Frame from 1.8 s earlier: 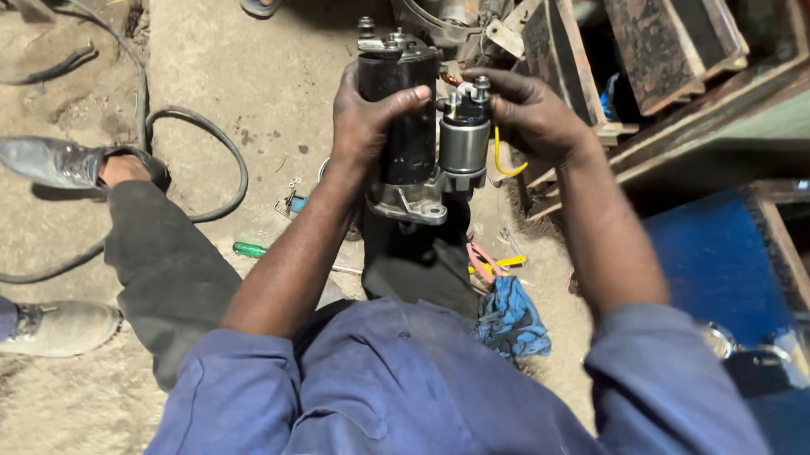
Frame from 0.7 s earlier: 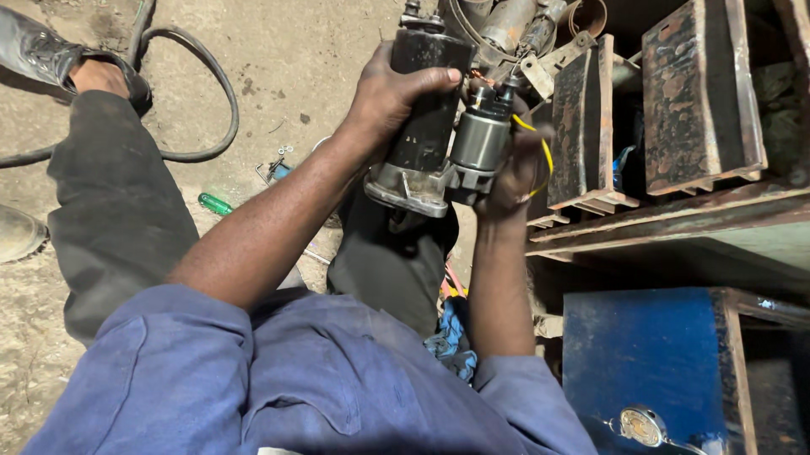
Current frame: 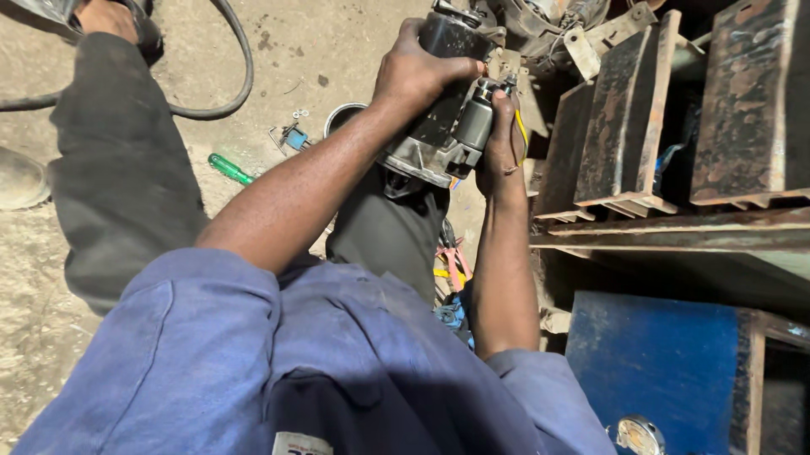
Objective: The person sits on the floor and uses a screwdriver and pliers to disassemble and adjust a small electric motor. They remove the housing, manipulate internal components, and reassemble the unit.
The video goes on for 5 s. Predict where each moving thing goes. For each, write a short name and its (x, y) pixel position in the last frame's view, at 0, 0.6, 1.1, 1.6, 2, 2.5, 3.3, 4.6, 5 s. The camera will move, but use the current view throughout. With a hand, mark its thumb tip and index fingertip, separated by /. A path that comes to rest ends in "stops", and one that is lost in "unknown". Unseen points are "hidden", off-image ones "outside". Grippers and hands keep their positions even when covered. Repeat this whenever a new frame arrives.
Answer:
black and silver starter motor: (445, 114) (447, 112) (444, 113) (415, 107) (325, 175) (309, 241) (299, 236) (292, 245) (292, 241)
left hand: (476, 71)/(429, 31) (477, 80)/(423, 29) (479, 80)/(424, 36) (409, 86)/(380, 57) (331, 117)/(315, 107) (306, 197)/(296, 205) (286, 194)/(290, 192) unknown
right hand: (505, 94)/(485, 84) (507, 104)/(479, 96) (505, 104)/(478, 103) (474, 91)/(442, 92) (373, 158)/(331, 148) (349, 225)/(321, 229) (345, 220)/(314, 219) (345, 235)/(321, 233) (346, 228)/(323, 226)

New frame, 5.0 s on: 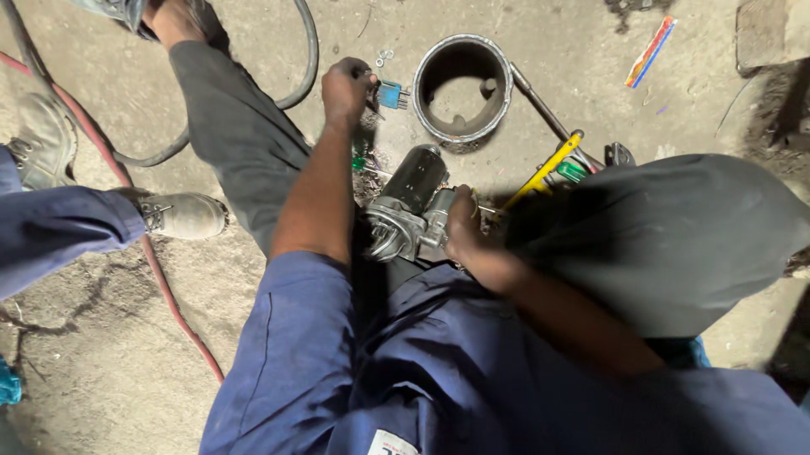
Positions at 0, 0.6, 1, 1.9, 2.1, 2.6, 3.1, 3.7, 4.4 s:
left hand: (381, 65)/(372, 54) (377, 71)/(367, 76) (376, 78)/(374, 82) (420, 253)/(415, 242) (417, 254)/(418, 241) (415, 252)/(421, 241) (418, 253)/(422, 243) (411, 242)/(402, 224) (347, 156)/(350, 148)
right hand: (469, 177)/(440, 179) (468, 180)/(441, 183) (462, 186)/(437, 191) (449, 189)/(426, 191) (449, 189)/(426, 192) (449, 190)/(424, 192) (449, 188)/(425, 192) (449, 190)/(424, 193) (460, 184)/(445, 187)

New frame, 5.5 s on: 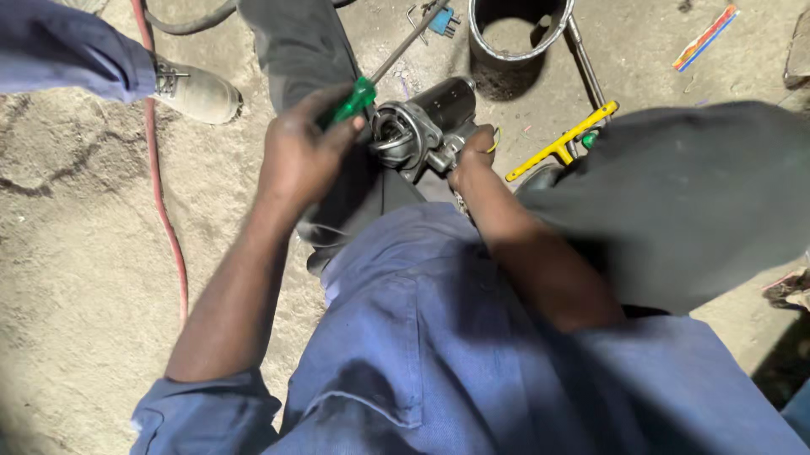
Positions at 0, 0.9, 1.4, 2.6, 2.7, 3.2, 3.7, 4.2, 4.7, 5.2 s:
long green-handled screwdriver: (383, 70) (302, 260) (301, 259) (304, 248) (292, 241) (303, 241) (305, 242) (300, 252) (303, 242) (303, 234)
left hand: (347, 130)/(330, 94) (239, 337)/(231, 307) (243, 336)/(237, 303) (215, 304)/(225, 300) (217, 311)/(207, 296) (222, 319)/(212, 292) (216, 313)/(211, 294) (227, 308)/(220, 291) (231, 316)/(225, 295) (213, 307)/(211, 279)

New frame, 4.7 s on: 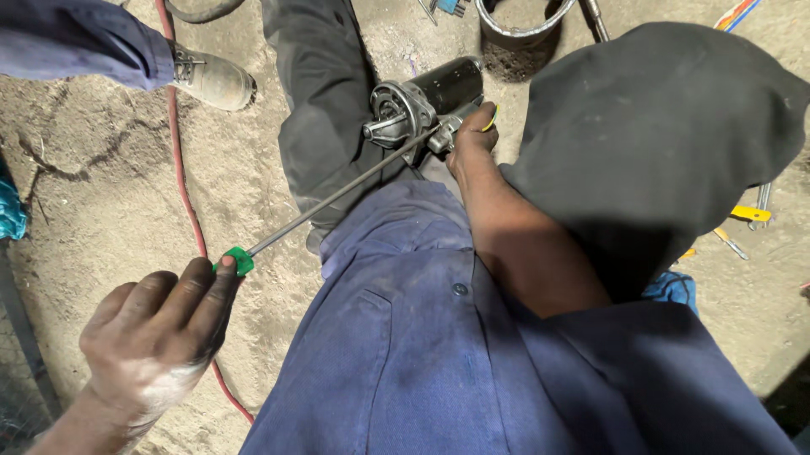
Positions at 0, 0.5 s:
left hand: (225, 292)/(220, 271) (207, 282)/(205, 255)

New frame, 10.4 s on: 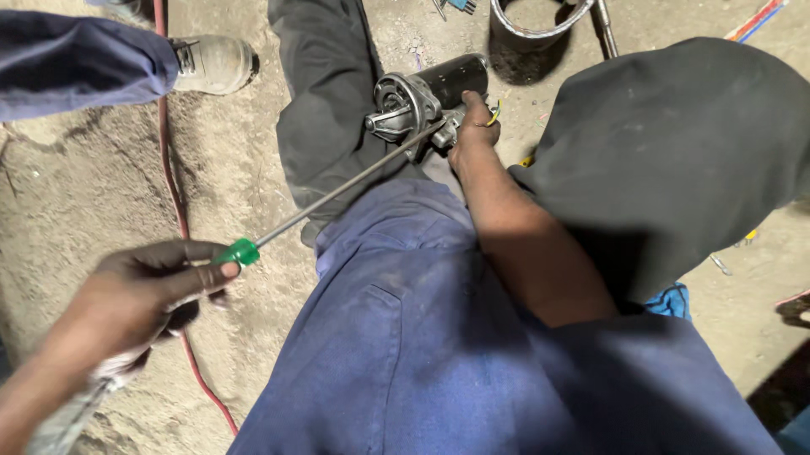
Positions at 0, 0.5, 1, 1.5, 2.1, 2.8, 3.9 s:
long green-handled screwdriver: (304, 212) (297, 204) (302, 201) (302, 204) (298, 198) (300, 201) (311, 181)
left hand: (216, 266)/(215, 252) (220, 266)/(218, 241) (219, 270)/(217, 237) (224, 262)/(226, 260) (219, 244)/(223, 258) (233, 268)/(218, 255) (239, 249)/(228, 218)
right hand: (469, 91)/(464, 95) (469, 89)/(465, 94) (472, 89)/(463, 96) (467, 88)/(471, 96) (459, 86)/(463, 89) (460, 96)/(482, 104) (469, 82)/(479, 91)

